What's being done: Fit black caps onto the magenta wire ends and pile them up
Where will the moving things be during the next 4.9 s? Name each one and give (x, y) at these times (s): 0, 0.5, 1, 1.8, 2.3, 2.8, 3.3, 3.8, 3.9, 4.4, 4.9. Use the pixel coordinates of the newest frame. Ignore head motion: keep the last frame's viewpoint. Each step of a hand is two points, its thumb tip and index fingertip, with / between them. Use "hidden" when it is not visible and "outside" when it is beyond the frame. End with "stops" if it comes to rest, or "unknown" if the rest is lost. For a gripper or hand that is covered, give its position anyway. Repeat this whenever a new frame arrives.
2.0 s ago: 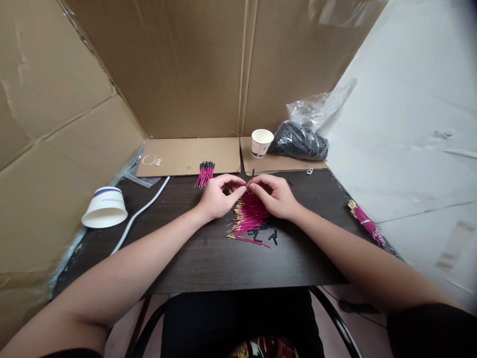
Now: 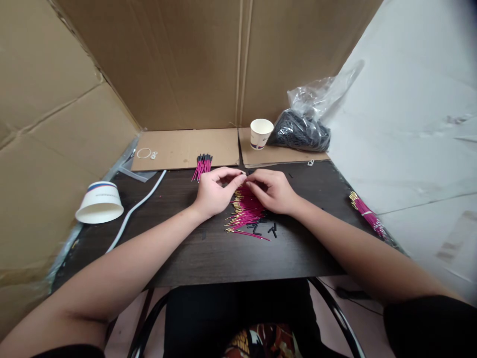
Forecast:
small black cap: (250, 173) (250, 174) (256, 161) (200, 154) hidden hidden hidden hidden hidden hidden hidden
magenta wire with brass terminal: (250, 234) (250, 234) (250, 234) (250, 234) (250, 234) (250, 234) (252, 235) (255, 237) (253, 235) (253, 227) (250, 213)
small black cap: hidden hidden hidden hidden hidden hidden hidden hidden (266, 230) (258, 220) hidden
left hand: (247, 178)/(244, 175) (247, 178)/(244, 175) (247, 182)/(243, 180) (202, 166)/(197, 168) (204, 172)/(198, 174) (236, 184)/(230, 189) (268, 238)/(268, 236) (262, 237)/(261, 229) (262, 243)/(262, 229) (253, 230)/(256, 227) (248, 213)/(246, 214)
right hand: (249, 183)/(246, 188) (249, 185)/(246, 189) (247, 177)/(247, 181) (250, 181)/(249, 183) (254, 182)/(254, 185) (286, 232)/(276, 230) (280, 226)/(277, 230) (274, 234)/(270, 231) (271, 234)/(268, 233) (258, 229)/(258, 227) (255, 211)/(260, 209)

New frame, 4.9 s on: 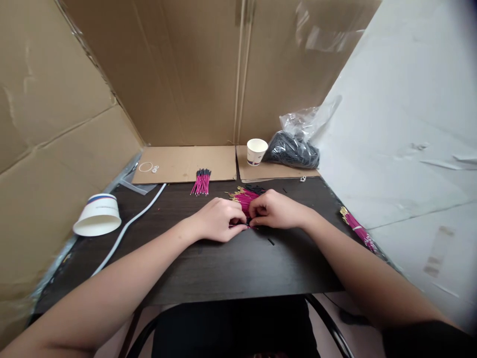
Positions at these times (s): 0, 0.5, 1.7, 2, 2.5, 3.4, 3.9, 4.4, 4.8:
magenta wire with brass terminal: (247, 227) (244, 213) (246, 185) (246, 186) (248, 186) (248, 187) (247, 183) (235, 187) (236, 185)
small black cap: hidden hidden (262, 184) (263, 185) (264, 186) (261, 186) (257, 184) (224, 178) (226, 175)
left hand: (245, 226)/(243, 227) (242, 213)/(241, 214) (234, 188)/(233, 188) (234, 188)/(233, 189) (236, 190)/(234, 191) (238, 192)/(237, 193) (241, 194)/(237, 184) (242, 183)/(241, 193) (243, 184)/(245, 189)
right hand: (252, 224)/(257, 222) (251, 209)/(248, 203) (269, 186)/(269, 188) (268, 187)/(268, 189) (267, 186)/(267, 187) (264, 187)/(264, 189) (262, 180)/(266, 182) (245, 197)/(249, 201) (244, 198)/(246, 203)

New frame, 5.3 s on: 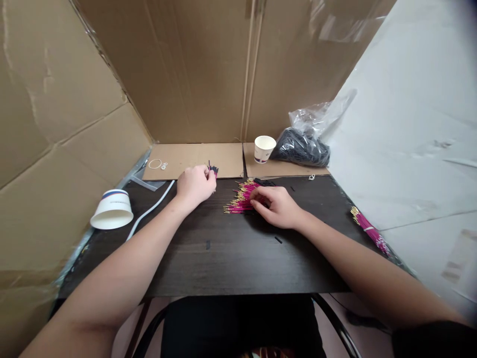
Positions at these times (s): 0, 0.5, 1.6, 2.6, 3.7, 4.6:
magenta wire with brass terminal: hidden hidden (248, 213) (252, 212) (252, 203) (248, 185)
left hand: (211, 175)/(207, 184) (209, 179)/(205, 185) (249, 215)/(244, 211) (250, 214)/(251, 216) (251, 206)/(250, 206) (245, 188)/(245, 187)
right hand: (253, 203)/(252, 204) (255, 201)/(254, 202) (256, 197)/(254, 195) (255, 197)/(253, 197) (258, 189)/(258, 190) (258, 189)/(258, 191)

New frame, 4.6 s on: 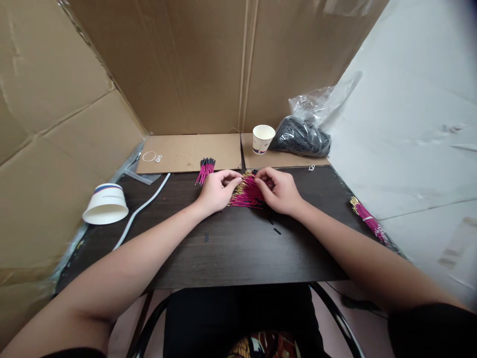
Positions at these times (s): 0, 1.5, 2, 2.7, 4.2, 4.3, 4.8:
left hand: (243, 180)/(243, 178) (246, 184)/(246, 184) (247, 185)/(247, 185) (248, 187)/(247, 180) (207, 173)/(202, 178) (207, 174)/(203, 178) (217, 183)/(209, 187)
right hand: (256, 181)/(256, 183) (256, 184)/(255, 186) (256, 184)/(255, 187) (255, 183)/(254, 185) (252, 188)/(252, 190) stops

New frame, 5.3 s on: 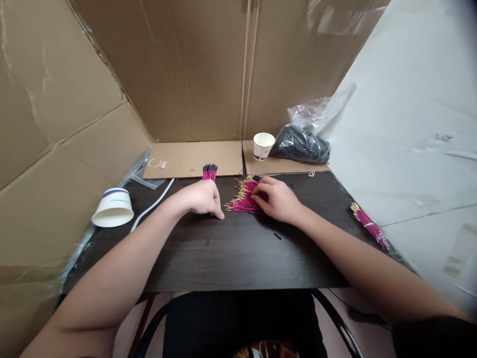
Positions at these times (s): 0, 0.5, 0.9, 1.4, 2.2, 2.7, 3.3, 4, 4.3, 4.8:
magenta wire with brass terminal: hidden hidden hidden (242, 211) (246, 187) (248, 188) stops
small black cap: hidden hidden hidden hidden (256, 183) (254, 187) (252, 190) stops
left hand: (222, 218)/(217, 215) (216, 219)/(214, 216) (221, 221)/(219, 221) (233, 214)/(234, 210) (245, 189)/(244, 189) (247, 192)/(246, 190) (249, 194)/(249, 192) stops
right hand: (253, 196)/(253, 197) (255, 195)/(255, 197) (256, 191)/(257, 195) (255, 190)/(256, 193) (258, 187)/(259, 189) (255, 190)/(256, 192) (254, 191)/(254, 195) stops

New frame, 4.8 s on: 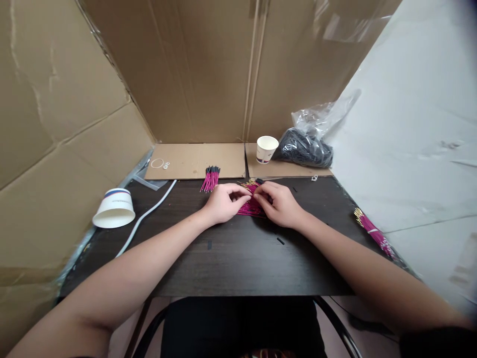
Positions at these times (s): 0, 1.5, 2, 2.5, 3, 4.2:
magenta wire with brass terminal: (250, 195) (250, 193) (249, 193) (253, 190) (240, 186) hidden
small black cap: (253, 195) (254, 193) (254, 193) (260, 180) (247, 180) hidden
left hand: (251, 197)/(252, 196) (251, 197)/(249, 194) (251, 197)/(249, 194) (254, 197)/(253, 195) (241, 189)/(239, 194) (212, 182)/(207, 186)
right hand: (256, 195)/(257, 201) (258, 194)/(256, 197) (258, 194)/(256, 196) (257, 187)/(257, 193) (257, 188)/(255, 189) (263, 190)/(262, 189)

